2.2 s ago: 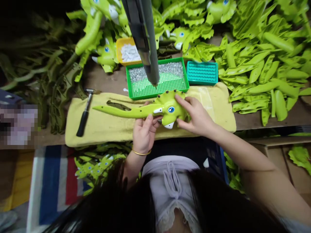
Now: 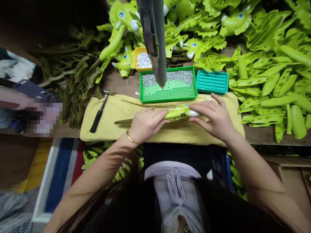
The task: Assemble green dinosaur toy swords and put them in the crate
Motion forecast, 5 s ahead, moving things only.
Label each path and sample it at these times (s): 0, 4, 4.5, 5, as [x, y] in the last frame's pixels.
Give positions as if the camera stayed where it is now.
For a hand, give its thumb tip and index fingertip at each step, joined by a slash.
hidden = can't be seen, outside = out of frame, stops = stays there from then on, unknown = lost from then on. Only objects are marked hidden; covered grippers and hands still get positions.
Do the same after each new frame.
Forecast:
right hand: [196, 121]/[194, 107] [306, 11]/outside outside unknown

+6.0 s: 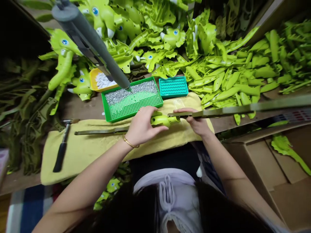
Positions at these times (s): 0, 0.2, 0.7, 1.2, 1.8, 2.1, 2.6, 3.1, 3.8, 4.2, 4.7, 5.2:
green dinosaur head shell with blue eye: [161, 120] [161, 118] [160, 113] [160, 110] [153, 118] [149, 120] [151, 121] [151, 121] [151, 125] [150, 128] [153, 127] [148, 125]
long olive openwork blade: [107, 131] [107, 129] [105, 133] [105, 131] [72, 132] [69, 133] [124, 131] [128, 131] hidden hidden [98, 128] [114, 136]
long olive openwork blade: [243, 108] [246, 96] [233, 69] [238, 54] [213, 46] [217, 50] [205, 57] [206, 63] [220, 71] [206, 59] [199, 76] [199, 85]
small olive connector piece: hidden hidden hidden hidden hidden hidden [209, 89] [177, 107] [179, 113] [172, 106] [182, 102] hidden
narrow green cover piece: hidden hidden hidden hidden hidden hidden hidden hidden hidden hidden [240, 85] [193, 102]
left hand: [168, 129]/[160, 113] [169, 127]/[160, 112] [169, 119]/[158, 107] [169, 116]/[158, 105] [157, 124]/[157, 118] [153, 126]/[155, 117] [167, 116]/[165, 109] [170, 117]/[165, 111] [172, 136]/[170, 107] [176, 115]/[170, 110] [182, 106]/[177, 110] [183, 110]/[181, 108]
right hand: [190, 118]/[180, 112] [188, 113]/[178, 110] [172, 115]/[174, 107] [169, 112]/[172, 110] [167, 90]/[163, 87] [135, 69]/[137, 70] [208, 85]/[207, 80] [172, 110]/[173, 101] [163, 117]/[166, 116] [179, 115]/[179, 114] [235, 87]/[234, 78] [201, 96]/[191, 96]

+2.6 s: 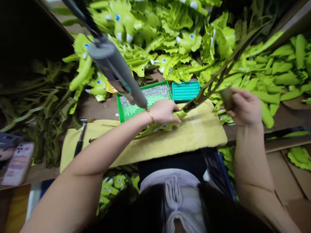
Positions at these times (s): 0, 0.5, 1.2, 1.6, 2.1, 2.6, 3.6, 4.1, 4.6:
green dinosaur head shell with blue eye: [164, 126] [165, 127] [165, 131] [165, 134] [167, 133] [162, 131] [164, 127] [167, 134] [157, 132]
long olive openwork blade: [138, 135] [142, 136] hidden hidden [119, 134] [132, 141] [137, 139] [141, 137] hidden
long olive openwork blade: [226, 67] [226, 73] [244, 83] [227, 69] [217, 85] [216, 93] [220, 83] [216, 98] [199, 103]
small olive connector piece: [227, 98] [192, 114] [195, 121] [187, 113] [197, 110] hidden hidden [194, 118] [184, 116]
narrow green cover piece: hidden hidden hidden hidden [260, 96] [208, 110] [210, 99] [207, 111] [194, 109]
left hand: [181, 122]/[178, 114] [184, 123]/[178, 117] [186, 143]/[186, 115] [191, 123]/[184, 117] [196, 114]/[190, 117] [197, 118]/[194, 114] [195, 119]/[191, 102] [203, 124]/[196, 120] [188, 121]/[182, 116]
right hand: [226, 95]/[225, 89] [187, 117]/[188, 108] [179, 125]/[181, 123] [194, 122]/[192, 121] [255, 97]/[254, 88] [217, 104]/[205, 103] [196, 113]/[195, 112] [257, 97]/[271, 95] [265, 91]/[257, 86]

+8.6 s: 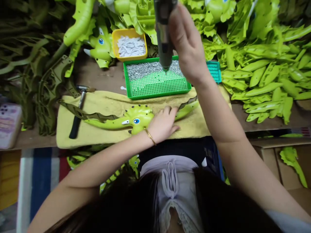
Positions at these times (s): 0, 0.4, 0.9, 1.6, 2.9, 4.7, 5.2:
green dinosaur head shell with blue eye: [134, 120] [130, 116] [129, 117] [130, 116] [123, 113] stops
long olive openwork blade: [87, 115] [76, 106] [70, 104] [78, 105] [83, 103] [64, 104] [64, 101]
long olive openwork blade: [190, 102] [183, 101] [181, 101] [189, 97] [182, 97] [177, 98] [172, 100]
small olive connector piece: hidden [169, 111] [168, 111] [168, 112] hidden [162, 112] [161, 110]
narrow green cover piece: [186, 110] [182, 108] [180, 108] [184, 107] [176, 107] [168, 109] [170, 107]
gray electric screwdriver: [165, 29] [189, 22] [192, 32] [233, 36] [228, 89] [194, 106] [188, 31]
left hand: [177, 122]/[176, 107] [172, 118]/[174, 108] [172, 117]/[174, 108] [168, 119]/[176, 111] [164, 116]/[164, 108] [160, 115]/[158, 111] [159, 114]/[159, 110]
right hand: [168, 12]/[159, 3] [165, 28]/[171, 35] [166, 41]/[169, 43] [208, 47]/[207, 40] [203, 94]/[206, 79] [163, 120]/[165, 91] [165, 44]/[169, 23]

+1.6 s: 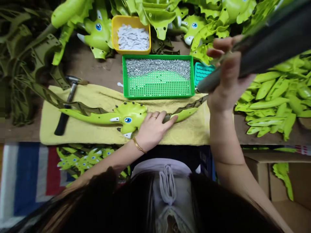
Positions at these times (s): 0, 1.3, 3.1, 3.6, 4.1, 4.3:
green dinosaur head shell with blue eye: [124, 118] [117, 115] stops
long olive openwork blade: [63, 104] [69, 101] [46, 99] [47, 95] [43, 95] [48, 97]
long olive openwork blade: [192, 105] [184, 104] [179, 104] [173, 106] [174, 108] hidden
small olive connector piece: [168, 118] hidden [160, 117] stops
narrow green cover piece: [185, 114] [176, 113] [168, 115] [170, 114] [172, 115] [172, 115]
gray electric screwdriver: [258, 49] [239, 109] [196, 128] [199, 33] [195, 34] [188, 80]
left hand: [166, 125]/[175, 118] [163, 122]/[163, 112] [158, 120]/[157, 116] stops
right hand: [228, 59]/[225, 49] [211, 111]/[216, 95] [162, 137]/[168, 104] [174, 44]/[182, 19] [171, 37]/[182, 3] [181, 80]/[181, 46]

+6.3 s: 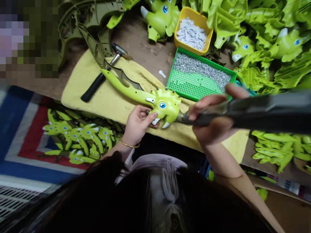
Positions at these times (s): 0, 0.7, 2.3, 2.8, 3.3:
gray electric screwdriver: hidden [236, 43] [219, 39] [205, 70] [180, 121]
left hand: [160, 113]/[150, 111] [159, 114]/[150, 112] [159, 115]/[151, 111] [161, 125]/[152, 112] [162, 126]/[152, 113]

